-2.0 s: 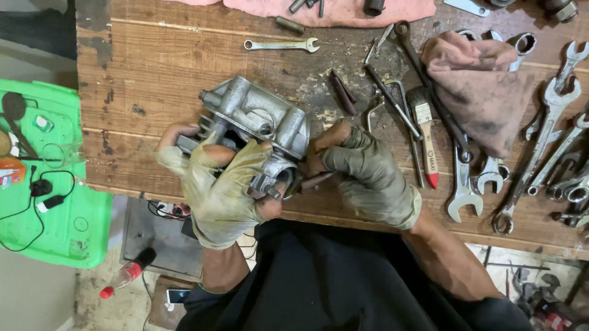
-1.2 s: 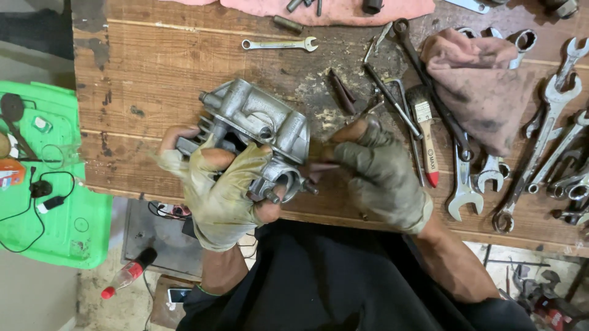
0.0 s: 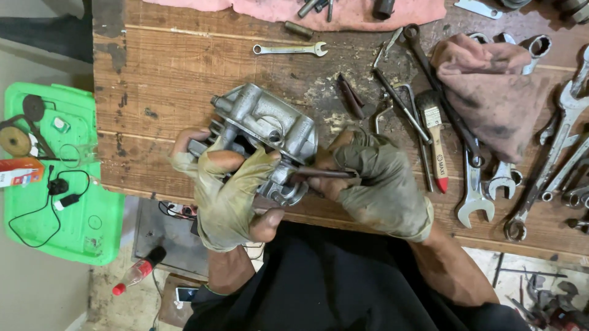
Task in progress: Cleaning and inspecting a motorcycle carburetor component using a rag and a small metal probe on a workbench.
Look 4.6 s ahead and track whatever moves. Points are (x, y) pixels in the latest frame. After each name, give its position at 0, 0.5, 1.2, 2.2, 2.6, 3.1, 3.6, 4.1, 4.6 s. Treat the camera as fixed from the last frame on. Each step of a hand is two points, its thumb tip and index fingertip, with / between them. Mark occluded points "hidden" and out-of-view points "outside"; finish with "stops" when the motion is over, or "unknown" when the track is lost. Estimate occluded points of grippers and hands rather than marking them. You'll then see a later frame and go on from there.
small grease-stained pink rag: (489, 96) (489, 96) (472, 69) (310, 183) (310, 179) (322, 193) (320, 188) (331, 181) (326, 200)
folded dark sandpaper piece: (324, 172) (375, 140) (433, 111) stops
left hand: (275, 219)/(275, 155) (260, 199)/(274, 153) (270, 198)/(273, 154) (263, 202)/(271, 152) (266, 198)/(272, 152) (268, 190)/(270, 150) (266, 187)/(270, 151) (264, 188)/(269, 155) (265, 192)/(268, 152)
right hand: (313, 178)/(310, 175) (378, 141)/(380, 132) (461, 68)/(483, 54) (328, 192)/(320, 167) (322, 174)/(320, 176) (312, 192)/(320, 176) (318, 193)/(318, 175) (325, 171)/(326, 161) (322, 204)/(321, 191)

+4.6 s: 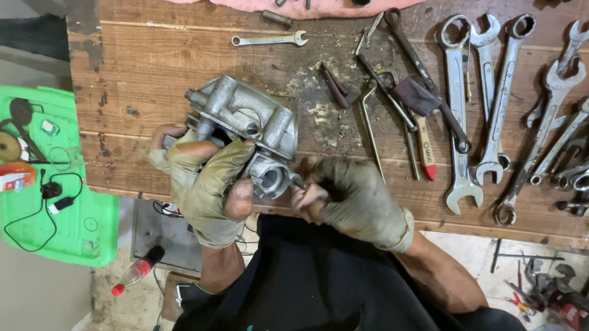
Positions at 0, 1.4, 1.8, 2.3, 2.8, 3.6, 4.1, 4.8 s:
silver cast metal engine part: (241, 129) (222, 124) (220, 124) (218, 127) (222, 126) (215, 120) (226, 135) (239, 139)
small grease-stained pink rag: (309, 195) (261, 164) (245, 163) (262, 157) (267, 157) (260, 146) (278, 144) (289, 167)
left hand: (243, 189)/(248, 148) (217, 203)/(251, 166) (235, 208)/(219, 160) (222, 215)/(253, 153) (232, 211)/(254, 152) (211, 221)/(239, 147) (212, 238)/(241, 147) (218, 232)/(240, 142)
right hand: (308, 198)/(305, 185) (264, 185)/(259, 175) (248, 177)/(255, 167) (269, 175)/(264, 153) (272, 168)/(272, 157) (242, 208)/(236, 194) (287, 158)/(276, 158) (290, 176)/(291, 166)

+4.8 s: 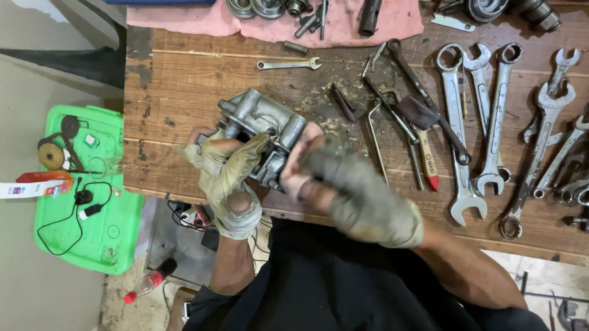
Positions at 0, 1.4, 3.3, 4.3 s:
silver cast metal engine part: (260, 136) (255, 129) (232, 147) (259, 156)
small grease-stained pink rag: (300, 161) (346, 190) (269, 133) (331, 117)
left hand: (238, 208)/(260, 143) (238, 146)/(197, 101) (225, 187)/(200, 118) (263, 205)/(243, 160)
right hand: (300, 168)/(301, 160) (380, 187)/(372, 186) (270, 158)/(288, 149) (329, 168)/(323, 142)

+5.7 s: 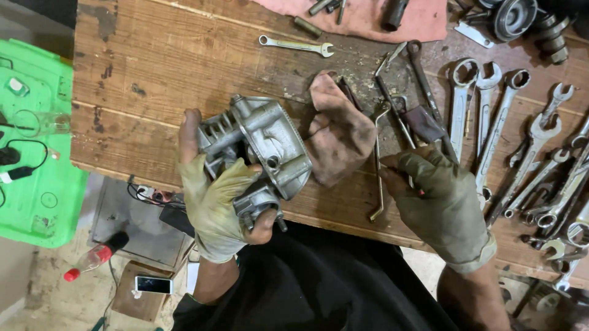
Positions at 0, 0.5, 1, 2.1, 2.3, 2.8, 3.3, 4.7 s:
folded dark sandpaper piece: (422, 124) (422, 124) (422, 124) (486, 152) (478, 154) (468, 153) stops
thin brass-handled metal probe: (468, 116) (468, 116) (468, 116) (468, 116) (468, 116) (440, 147) (407, 185) (336, 229)
left hand: (275, 216)/(244, 145) (274, 229)/(213, 139) (277, 231)/(206, 134) (260, 246)/(255, 182) (255, 246)/(252, 184) (280, 217)/(262, 170) (278, 221)/(264, 175) (275, 219)/(256, 194)
right hand: (385, 172)/(386, 167) (420, 202)/(420, 196) (422, 191)/(427, 180) (495, 162)/(493, 160) (494, 139)/(493, 139) (509, 91)/(500, 80) (410, 164)/(418, 151) (316, 196)/(310, 193)

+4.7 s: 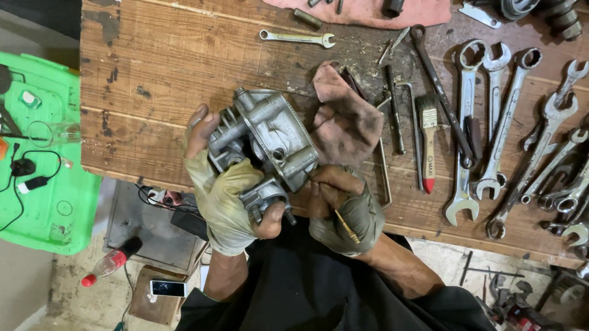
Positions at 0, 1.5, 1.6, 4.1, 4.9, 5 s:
thin brass-handled metal probe: (342, 221) (341, 216) (338, 219) (344, 208) (335, 223) (341, 215)
left hand: (279, 208)/(260, 187) (277, 204)/(261, 187) (278, 205)/(262, 189) (281, 207)/(246, 162) (280, 203)/(260, 182) (280, 204)/(260, 171)
right hand: (321, 187)/(314, 184) (308, 190)/(310, 186) (308, 194)/(313, 188) (321, 189)/(317, 186) (324, 169)/(342, 174) (328, 167)/(343, 170)

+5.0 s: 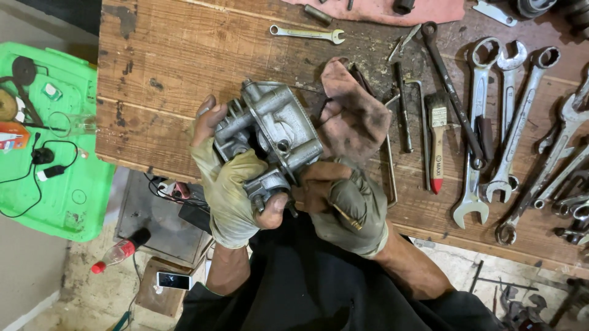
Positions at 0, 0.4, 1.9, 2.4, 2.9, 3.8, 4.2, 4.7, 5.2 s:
thin brass-handled metal probe: (343, 214) (342, 223) (352, 209) (348, 213) (351, 218) (345, 217) (356, 209) (331, 227) (344, 218)
left hand: (282, 199)/(264, 167) (284, 201)/(268, 178) (285, 204)/(265, 184) (285, 204)/(264, 185) (293, 205)/(266, 156) (283, 205)/(268, 174) stops
right hand: (332, 166)/(347, 170) (321, 171)/(341, 181) (321, 181)/(335, 175) (320, 187)/(338, 191) (326, 199)/(335, 194) (312, 185)/(315, 181) (343, 183)/(335, 187) (308, 188)/(314, 186) (319, 188)/(317, 186)

